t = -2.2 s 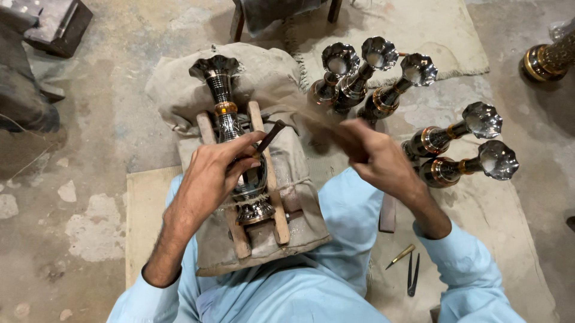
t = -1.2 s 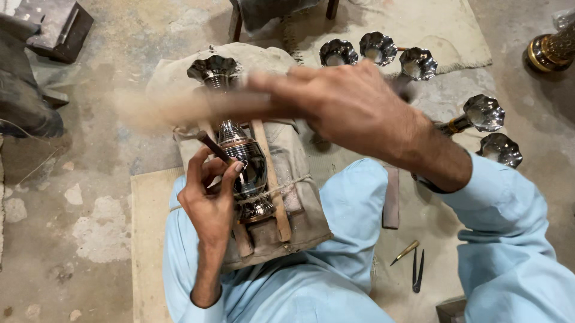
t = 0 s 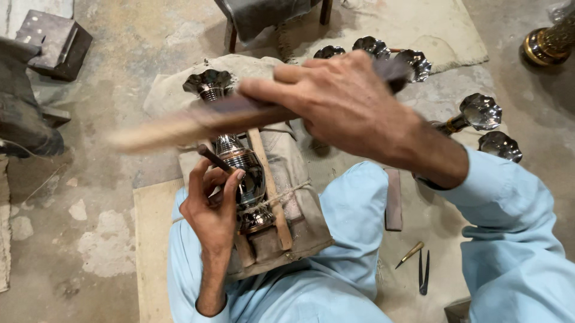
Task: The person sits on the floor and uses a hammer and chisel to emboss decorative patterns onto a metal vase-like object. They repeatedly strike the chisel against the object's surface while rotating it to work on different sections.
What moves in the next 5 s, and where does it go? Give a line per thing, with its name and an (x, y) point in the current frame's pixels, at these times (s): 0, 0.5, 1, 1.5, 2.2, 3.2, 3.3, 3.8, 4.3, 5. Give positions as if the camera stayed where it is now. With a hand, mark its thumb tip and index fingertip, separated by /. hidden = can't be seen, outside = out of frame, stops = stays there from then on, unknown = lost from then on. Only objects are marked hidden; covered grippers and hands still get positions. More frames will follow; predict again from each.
wooden striking stick: (265, 108) (262, 109) (314, 107) (361, 145) (352, 202) (339, 194) (351, 198) (365, 194) (342, 143) (326, 106)
thin metal chisel: (219, 162) (223, 158) (257, 150) (276, 158) (285, 182) (285, 181) (284, 182) (285, 182) (266, 155) (260, 153)
left hand: (239, 173)/(213, 157) (241, 173)/(219, 154) (252, 171)/(252, 141) (263, 176)/(276, 149) (262, 186)/(285, 172) (254, 182)/(285, 168) (257, 185)/(285, 170) (257, 183)/(284, 169) (252, 176)/(262, 146) (250, 173)/(253, 143)
right hand: (286, 110)/(243, 80) (304, 111)/(271, 84) (340, 143)/(331, 113) (339, 180)/(346, 163) (336, 197)/(343, 190) (339, 202)/(345, 187) (342, 199)/(354, 187) (344, 193)/(348, 188) (351, 166)/(355, 140) (356, 145)/(345, 102)

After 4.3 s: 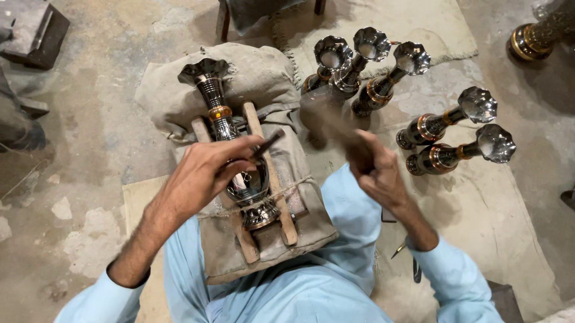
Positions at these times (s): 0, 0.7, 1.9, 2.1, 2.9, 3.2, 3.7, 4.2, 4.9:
wooden striking stick: (341, 135) (328, 96) (233, 81) (280, 89) (351, 115) (327, 144) (345, 182) (316, 178) (353, 190)
thin metal chisel: (265, 147) (259, 145) (214, 150) (219, 145) (264, 150) (272, 155) (279, 175) (281, 147) (284, 171)
left hand: (250, 169)/(260, 137) (248, 166)/(252, 134) (237, 166)/(210, 146) (236, 164)/(213, 141) (254, 171)/(259, 139) (257, 175)/(267, 144) (236, 178)/(276, 163) (266, 163)/(283, 139) (261, 171)/(286, 160)
right hand: (350, 158)/(354, 132) (357, 137)/(349, 91) (296, 94)/(244, 46) (323, 106)/(281, 59) (350, 152)/(354, 124) (354, 166)/(352, 144) (348, 182)/(354, 172) (336, 195)/(325, 167) (330, 185)/(339, 180)

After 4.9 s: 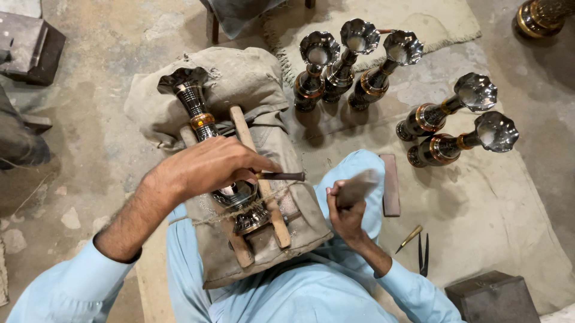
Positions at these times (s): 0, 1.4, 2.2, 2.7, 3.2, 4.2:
wooden striking stick: (354, 190) (336, 138) (254, 86) (279, 101) (291, 115) (322, 165)
thin metal chisel: (278, 177) (257, 144) (214, 151) (221, 148) (240, 143) (262, 160)
left hand: (254, 179)/(280, 165) (248, 166)/(251, 137) (233, 166)/(206, 146) (234, 165)/(212, 139) (240, 166)/(232, 137) (244, 177)/(257, 153)
right hand: (330, 187)/(339, 180) (351, 162)/(343, 125) (321, 97)/(289, 58) (309, 103)/(286, 94) (342, 128)/(312, 92) (339, 190)/(340, 157)

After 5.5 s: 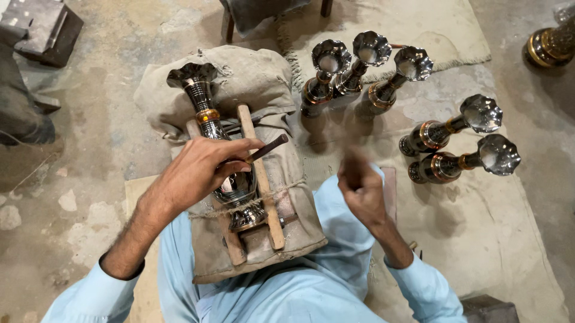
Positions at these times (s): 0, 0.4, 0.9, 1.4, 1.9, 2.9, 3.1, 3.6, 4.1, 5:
wooden striking stick: (354, 161) (337, 207) (344, 239) (344, 239) (344, 239) (349, 212) (350, 162) (309, 161) (319, 137) (317, 101)
thin metal chisel: (264, 151) (143, 166) (181, 190) (200, 170) (199, 169) (244, 147) (255, 147) (266, 148) (266, 150) (249, 151)
dark metal vase with fluted rim: (217, 143) (217, 143) (217, 143) (217, 129) (221, 138) stops
left hand: (250, 167)/(263, 141) (166, 183)/(141, 161) (193, 206)/(181, 180) (207, 192)/(203, 160) (206, 187)/(201, 160) (245, 166)/(238, 133) (248, 170)/(251, 137) (254, 169)/(265, 135) (253, 169)/(263, 137) (246, 171)/(242, 140)
right hand: (338, 173)/(339, 156) (334, 227)/(338, 203) (303, 149)/(292, 126) (246, 157)/(233, 109) (252, 181)/(247, 112) (339, 208)/(341, 194) (350, 196)/(365, 157) (327, 181)/(323, 144) (348, 170)/(347, 129) (352, 143)/(355, 88)

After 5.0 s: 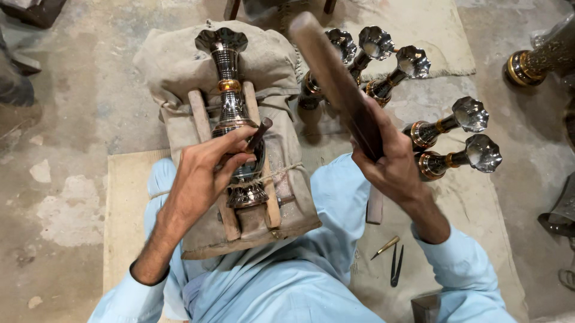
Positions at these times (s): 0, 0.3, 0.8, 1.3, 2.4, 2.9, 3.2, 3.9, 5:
wooden striking stick: (346, 94) (312, 117) (309, 116) (280, 103) (298, 87) (335, 106) (321, 129) (253, 86) (285, 102)
thin metal chisel: (255, 139) (250, 140) (226, 144) (218, 148) (249, 136) (269, 138) (275, 147) (207, 153) (220, 148)
left hand: (249, 159)/(250, 127) (245, 158)/(243, 129) (242, 155)/(216, 129) (238, 155)/(207, 137) (246, 158)/(242, 127) (258, 158)/(265, 126) (262, 161)/(274, 133) (227, 163)/(196, 146) (232, 156)/(207, 137)
right hand: (355, 143)/(368, 90) (355, 140)/(331, 102) (349, 135)/(324, 103) (321, 112)/(286, 75) (341, 127)/(332, 70) (349, 155)/(355, 102) (348, 163)/(343, 121) (294, 105)/(263, 62) (286, 105)/(251, 72)

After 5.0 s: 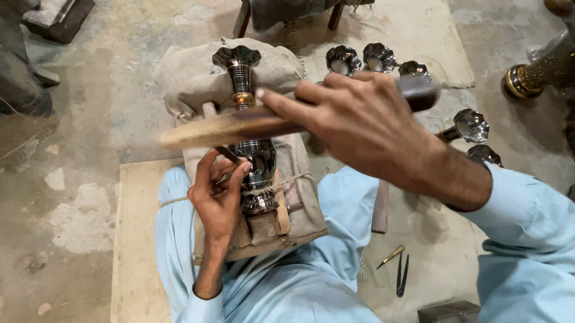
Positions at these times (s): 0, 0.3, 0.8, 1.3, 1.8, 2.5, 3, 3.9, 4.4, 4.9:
wooden striking stick: (296, 115) (307, 114) (321, 265) (321, 260) (320, 253) (320, 253) (320, 253) (320, 253) (320, 253) (307, 264)
thin metal chisel: (231, 157) (233, 155) (201, 168) (191, 174) (190, 177) (188, 179) (186, 180) (190, 178) (184, 178) (212, 155)
small brown bits: hidden hidden hidden hidden hidden (198, 191) (286, 206) hidden hidden hidden
left hand: (243, 165)/(219, 146) (247, 165)/(224, 148) (225, 178)/(196, 165) (214, 184)/(192, 173) (211, 181)/(187, 173) (207, 196)/(201, 185) (208, 185)/(184, 176) (209, 181)/(186, 170) (203, 183)/(181, 171) (227, 176)/(212, 147)
right hand: (298, 118)/(267, 88) (323, 110)/(279, 86) (355, 267)/(322, 249) (213, 182)/(160, 195) (115, 166)/(71, 173) (190, 154)/(151, 151) (280, 179)/(251, 171) (296, 188)/(246, 198) (329, 279)/(309, 284) (309, 272)/(306, 260)

